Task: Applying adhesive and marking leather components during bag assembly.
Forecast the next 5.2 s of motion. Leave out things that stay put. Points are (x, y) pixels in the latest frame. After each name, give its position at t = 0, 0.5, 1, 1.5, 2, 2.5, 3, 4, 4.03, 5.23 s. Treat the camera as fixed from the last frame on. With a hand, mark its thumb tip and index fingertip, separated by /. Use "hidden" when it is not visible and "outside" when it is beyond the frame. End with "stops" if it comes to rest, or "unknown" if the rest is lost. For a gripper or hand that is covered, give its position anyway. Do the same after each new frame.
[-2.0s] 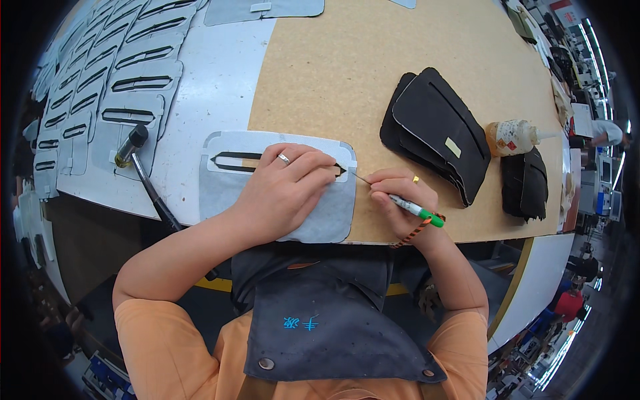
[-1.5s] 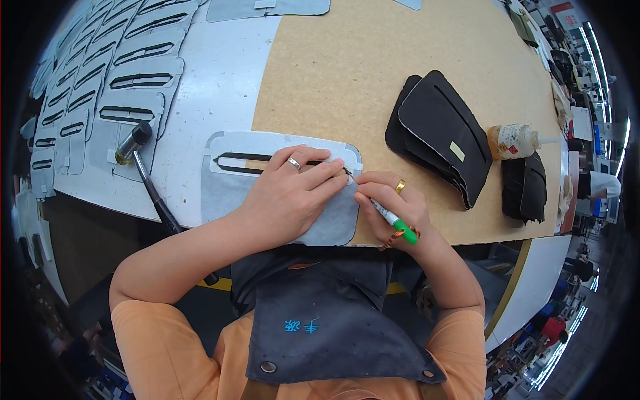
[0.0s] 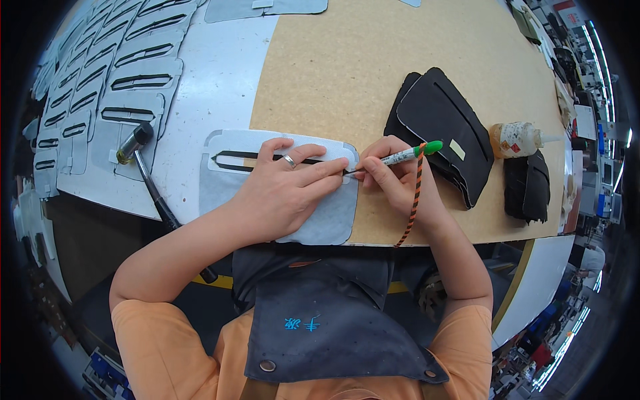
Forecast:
green and white awl with braided cord: (400, 157) (396, 197) (439, 217) (437, 225) (399, 198) (398, 195) (392, 221) (390, 250) (390, 251) (393, 240)
slotted black leather panel with grey backing: (278, 186) (279, 189) (279, 181) (275, 145) (285, 153) (283, 164) (285, 166) (279, 164) (280, 164) hidden
left hand: (314, 194)/(335, 179) (308, 201)/(334, 182) (297, 168)/(309, 146) (240, 156)/(253, 156) (306, 224)/(322, 210) (304, 224)/(316, 215) (307, 224)/(318, 217) (306, 220)/(328, 213) (306, 220)/(328, 213) unknown
right hand: (365, 161)/(364, 167) (357, 195)/(366, 189) (405, 202)/(410, 195) (406, 206)/(406, 189) (363, 196)/(357, 198) (361, 195)/(358, 199) (352, 215)/(357, 214) (360, 235)/(363, 229) (360, 235)/(363, 229) (356, 226)/(359, 221)

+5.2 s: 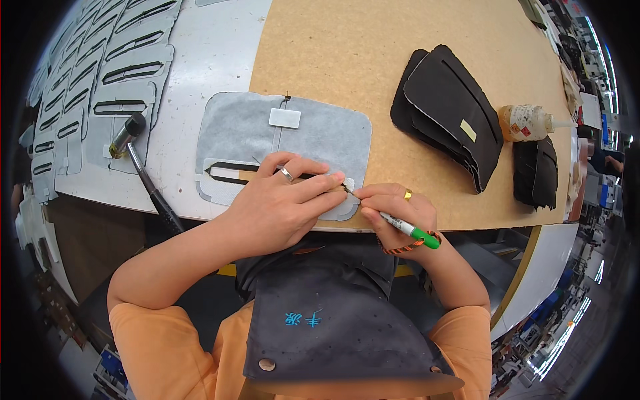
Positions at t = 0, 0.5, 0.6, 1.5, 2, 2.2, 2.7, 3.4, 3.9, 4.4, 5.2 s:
green and white awl with braided cord: (402, 226) (411, 176) (420, 170) (400, 229) (369, 247) (457, 213) (415, 167) (502, 210) (528, 198) (483, 230) (410, 164)
slotted black leather panel with grey backing: hidden (283, 152) (283, 151) (284, 147) (295, 159) (304, 176) (287, 153) (377, 138) (458, 109) stops
slotted black leather panel with grey backing: outside outside outside outside outside outside outside outside outside outside (288, 196)
right hand: (363, 211)/(366, 206) (378, 174)/(377, 178) (384, 168)/(382, 174) (372, 217)/(374, 207) (359, 232)/(359, 227) (410, 196)/(416, 194) (387, 141)/(382, 149) (502, 170)/(504, 164) (535, 174)/(533, 163) (479, 200)/(480, 183) (380, 168)/(373, 170)

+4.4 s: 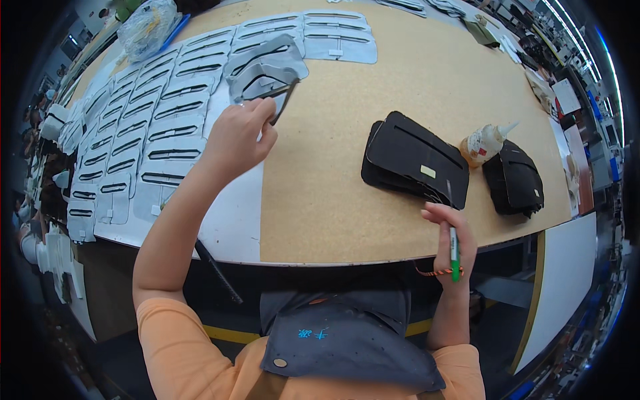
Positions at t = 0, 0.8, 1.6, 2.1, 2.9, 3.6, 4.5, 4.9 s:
green and white awl with braided cord: (454, 242) (384, 209) (385, 275) (389, 274) (377, 271) (393, 237) (389, 239) (416, 259)
slotted black leather panel with grey backing: (265, 90) (293, 241) stops
left hand: (264, 129)/(265, 122) (319, 253)/(337, 241) (326, 249)/(335, 243) (323, 252)/(336, 245) (325, 254)/(341, 240) (322, 254)/(341, 233) (320, 251)/(338, 239) (320, 249)/(330, 240)
right hand: (444, 219)/(438, 205) (361, 217)/(358, 220) (361, 266)/(361, 261) (366, 260)/(364, 254) (356, 254)/(355, 247) (368, 233)/(364, 232) (361, 243)/(360, 238) (378, 259)/(381, 252)

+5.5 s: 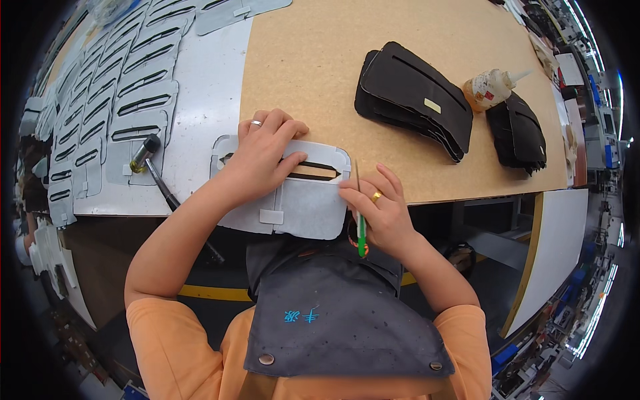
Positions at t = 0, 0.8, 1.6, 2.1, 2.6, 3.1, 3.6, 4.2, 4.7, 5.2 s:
green and white awl with braided cord: (361, 222) (404, 192) (360, 135) (368, 189) (378, 195) (378, 191) (356, 205) (375, 158) (377, 160) (375, 196)
slotted black leather panel with grey backing: (281, 187) (254, 146) (259, 153) stops
left hand: (296, 156)/(301, 133) (224, 183)/(231, 214) (297, 200)/(310, 180) (293, 201)/(309, 183) (298, 191)/(308, 178) (295, 196)/(307, 180) (297, 197)/(315, 176) (295, 198)/(311, 175) (291, 195)/(304, 165) (296, 193)/(306, 173)
right hand: (357, 206)/(345, 192) (375, 181)/(371, 168) (333, 143)/(330, 153) (331, 187)/(334, 178) (346, 191)/(346, 179) (346, 185)/(346, 177) (328, 189)/(329, 182) (344, 158)/(340, 160) (347, 160)/(343, 160) (355, 188)/(348, 175)

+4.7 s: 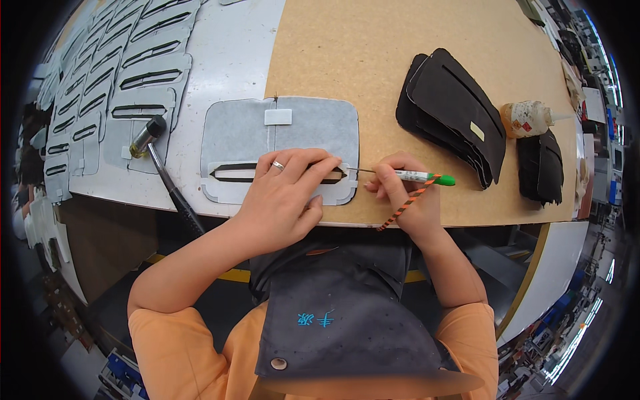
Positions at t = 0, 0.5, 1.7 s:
green and white awl with braided cord: (410, 176) (401, 212) (432, 176)
slotted black leather panel with grey backing: (280, 151) (279, 150) (293, 192)
left hand: (312, 199)/(330, 168) (316, 197)/(331, 177) (204, 155)/(206, 122)
right hand: (379, 170)/(374, 169) (380, 199)/(376, 185) (394, 156)/(395, 160)

